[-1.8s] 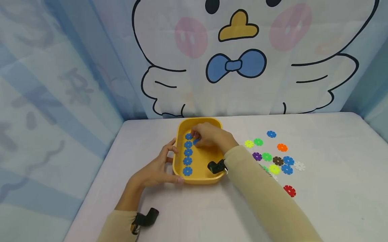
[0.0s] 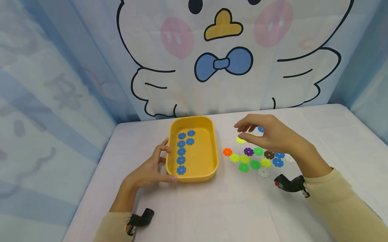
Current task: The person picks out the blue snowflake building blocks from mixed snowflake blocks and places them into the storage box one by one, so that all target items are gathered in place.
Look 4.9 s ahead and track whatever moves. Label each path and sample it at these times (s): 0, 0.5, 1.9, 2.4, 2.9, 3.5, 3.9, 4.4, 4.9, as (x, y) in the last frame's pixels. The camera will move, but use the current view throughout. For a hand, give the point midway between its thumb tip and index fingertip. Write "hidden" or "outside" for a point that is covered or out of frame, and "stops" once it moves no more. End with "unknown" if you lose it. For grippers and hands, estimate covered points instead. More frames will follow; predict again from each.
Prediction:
blue snowflake block: (279, 155) (279, 155) (279, 155) (279, 155) (280, 154) (281, 153) (284, 148) (283, 147) (275, 144)
right hand: (239, 134) (259, 138) (279, 150) (278, 152) (277, 154) (278, 152) (281, 148) (280, 147) (273, 142)

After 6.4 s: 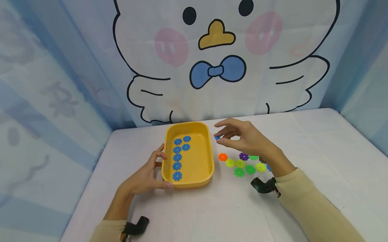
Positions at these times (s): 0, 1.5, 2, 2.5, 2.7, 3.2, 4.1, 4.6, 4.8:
blue snowflake block: (217, 137) (189, 144) (188, 145) (187, 149) (185, 151) (183, 147) (183, 148) (185, 155) (186, 155)
right hand: (218, 135) (188, 141) (184, 145) (184, 149) (183, 150) (182, 147) (181, 147) (184, 154) (184, 154)

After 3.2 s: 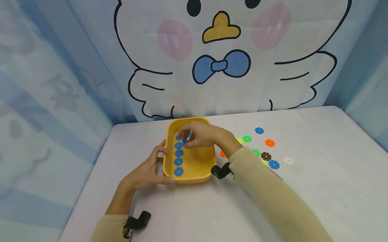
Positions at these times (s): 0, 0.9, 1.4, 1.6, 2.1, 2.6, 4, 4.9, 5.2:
blue snowflake block: (185, 143) (185, 144) (187, 151) (187, 151) stops
right hand: (184, 143) (183, 143) (185, 150) (185, 151) (186, 146) (190, 144) (244, 146) (275, 159) (275, 160)

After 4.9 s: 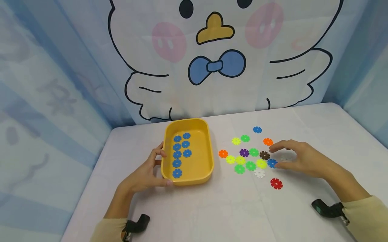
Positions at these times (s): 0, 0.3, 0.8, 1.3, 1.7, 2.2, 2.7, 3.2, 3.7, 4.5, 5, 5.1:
blue snowflake block: (272, 163) (272, 163) (272, 163) (272, 163) (273, 163) (273, 164) (273, 164) (274, 165) (275, 165) (276, 165) (279, 166) (280, 167)
right hand: (272, 158) (273, 159) (274, 161) (273, 161) (272, 161) (271, 162) (271, 164) (271, 164) (271, 165) (271, 167) (272, 170) (273, 170)

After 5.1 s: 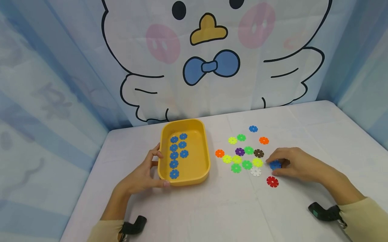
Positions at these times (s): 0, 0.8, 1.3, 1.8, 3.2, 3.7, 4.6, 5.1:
blue snowflake block: (275, 165) (266, 154) (243, 148) (221, 144) (190, 145) (184, 150) (184, 157) (184, 159)
right hand: (269, 168) (262, 158) (241, 151) (218, 147) (187, 148) (181, 152) (182, 162) (182, 162)

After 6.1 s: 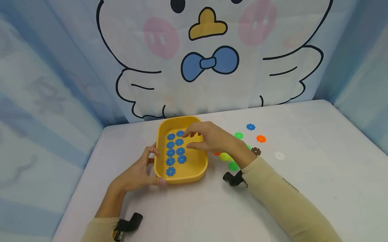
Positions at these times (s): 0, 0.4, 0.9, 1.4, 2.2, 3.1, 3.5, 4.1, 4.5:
blue snowflake block: (250, 126) (250, 126) (250, 126) (250, 126) (250, 127) (253, 130) (254, 131) (257, 132) (259, 132)
right hand: (187, 144) (202, 135) (226, 127) (242, 125) (250, 126) (250, 130) (250, 130) (252, 135) (251, 135)

